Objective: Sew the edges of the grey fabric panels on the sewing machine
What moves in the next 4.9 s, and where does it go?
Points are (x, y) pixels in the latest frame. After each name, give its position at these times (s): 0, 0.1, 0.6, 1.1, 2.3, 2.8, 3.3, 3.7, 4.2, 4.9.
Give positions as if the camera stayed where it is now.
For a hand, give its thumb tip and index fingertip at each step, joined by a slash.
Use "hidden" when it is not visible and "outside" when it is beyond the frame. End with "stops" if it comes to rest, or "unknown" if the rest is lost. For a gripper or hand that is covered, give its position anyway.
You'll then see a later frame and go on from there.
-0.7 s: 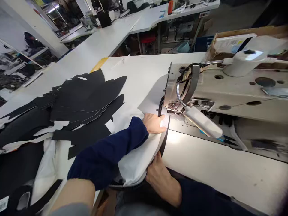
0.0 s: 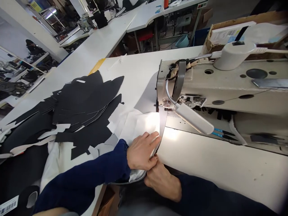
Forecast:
grey fabric panel with white lining and black backing: (140, 129) (140, 129) (140, 127) (142, 116) (142, 109) (141, 109) (141, 107) (142, 107) (141, 105) (142, 102)
left hand: (155, 156)/(160, 138) (154, 155)/(160, 139) (159, 144)/(161, 128) (162, 127)/(162, 115) (157, 126)/(164, 118) (159, 127)/(162, 120) (161, 126)/(163, 120) (158, 134)/(159, 131) (161, 124)/(161, 124) (157, 125)/(158, 124)
right hand: (151, 174)/(151, 176) (151, 174)/(152, 178) (154, 172)/(155, 176) (155, 153)/(155, 151) (154, 147)/(152, 143) (153, 149)/(148, 140) (148, 149)/(149, 137) (147, 155)/(143, 144) (145, 151)/(147, 136) (146, 149)/(153, 132)

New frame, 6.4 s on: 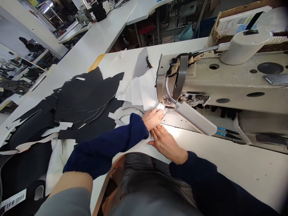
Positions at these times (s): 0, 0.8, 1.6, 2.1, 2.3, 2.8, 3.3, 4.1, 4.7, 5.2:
grey fabric panel with white lining and black backing: (140, 95) (138, 95) (136, 95) (136, 95) (136, 95) (136, 96) (133, 97) (133, 97) (133, 97) (134, 95)
left hand: (160, 119)/(161, 117) (155, 123)/(161, 118) (155, 118)/(162, 116) (158, 118)/(163, 113) (156, 117)/(163, 115) (156, 115)/(163, 118) (157, 115)/(164, 111) (161, 113)/(165, 108) (164, 112)/(162, 110) (161, 110)/(163, 107)
right hand: (147, 142)/(150, 128) (154, 137)/(156, 125) (157, 132)/(158, 123) (159, 130)/(160, 122) (158, 130)/(160, 122) (155, 133)/(156, 124) (155, 134)/(155, 125) (154, 133)/(155, 126) (154, 131)/(156, 125) (155, 128)/(156, 122)

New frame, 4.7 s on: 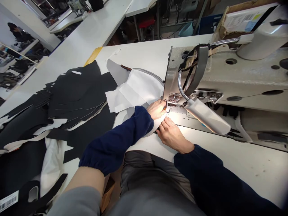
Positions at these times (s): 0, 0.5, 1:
left hand: (166, 110)/(164, 107) (164, 107)/(165, 104) (165, 103)/(168, 99)
right hand: (157, 129)/(158, 123) (157, 126)/(159, 119) (158, 124)/(159, 116)

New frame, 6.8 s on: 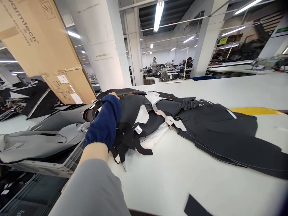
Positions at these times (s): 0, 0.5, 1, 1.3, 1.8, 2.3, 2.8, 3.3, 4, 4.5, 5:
grey fabric panel with white lining: (126, 96) (153, 70) (256, 197) (254, 202) outside outside outside outside outside outside outside
curved black fabric panel: (198, 209) outside outside outside outside outside hidden hidden hidden hidden hidden
left hand: (122, 98)/(115, 97) (152, 42)/(148, 42) outside outside outside outside outside outside outside unknown

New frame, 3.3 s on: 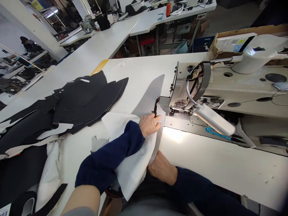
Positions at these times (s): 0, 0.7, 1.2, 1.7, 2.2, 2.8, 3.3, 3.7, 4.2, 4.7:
grey fabric panel with white lining: (140, 140) (140, 140) (146, 139) (145, 138) (146, 134) (144, 127) (145, 122) (148, 116) (149, 114) (147, 112)
curved black fabric panel: hidden hidden hidden hidden hidden (167, 140) (166, 142) (168, 135) (166, 133) (163, 133)
left hand: (159, 123)/(161, 117) (160, 124)/(161, 116) (169, 123)/(170, 115) (169, 131)/(169, 121) (170, 130)/(169, 119) (165, 140)/(169, 130) (166, 134)/(170, 125) (168, 124)/(171, 118) (160, 131)/(162, 127) (156, 129)/(161, 125)
right hand: (149, 161)/(146, 162) (148, 160)/(146, 161) (157, 159)/(148, 152) (155, 163)/(147, 158) (154, 162)/(149, 156) (158, 167)/(158, 165) (159, 168)/(157, 165) (163, 154)/(160, 152) (155, 148)/(154, 154) (156, 179)/(152, 181)

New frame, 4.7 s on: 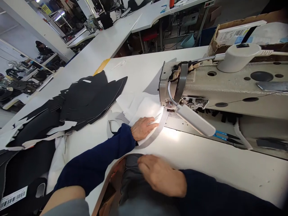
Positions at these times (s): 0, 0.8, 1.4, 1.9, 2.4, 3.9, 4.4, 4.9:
grey fabric panel with white lining: (142, 111) (143, 110) (143, 111) (144, 108) (143, 103) (144, 101) (143, 99) (143, 97)
left hand: (150, 128)/(156, 124) (152, 125)/(156, 124) (157, 131)/(159, 127) (161, 127)/(162, 124) (164, 115)/(165, 116) (162, 125)/(165, 121) (160, 123)/(164, 121) (164, 118)/(165, 118)
right hand: (144, 174)/(141, 175) (151, 147)/(149, 140) (142, 167)/(144, 145) (143, 166)/(146, 142) (149, 154)/(151, 137) (144, 153)/(147, 136) (148, 145)/(151, 131) (154, 139)/(157, 127)

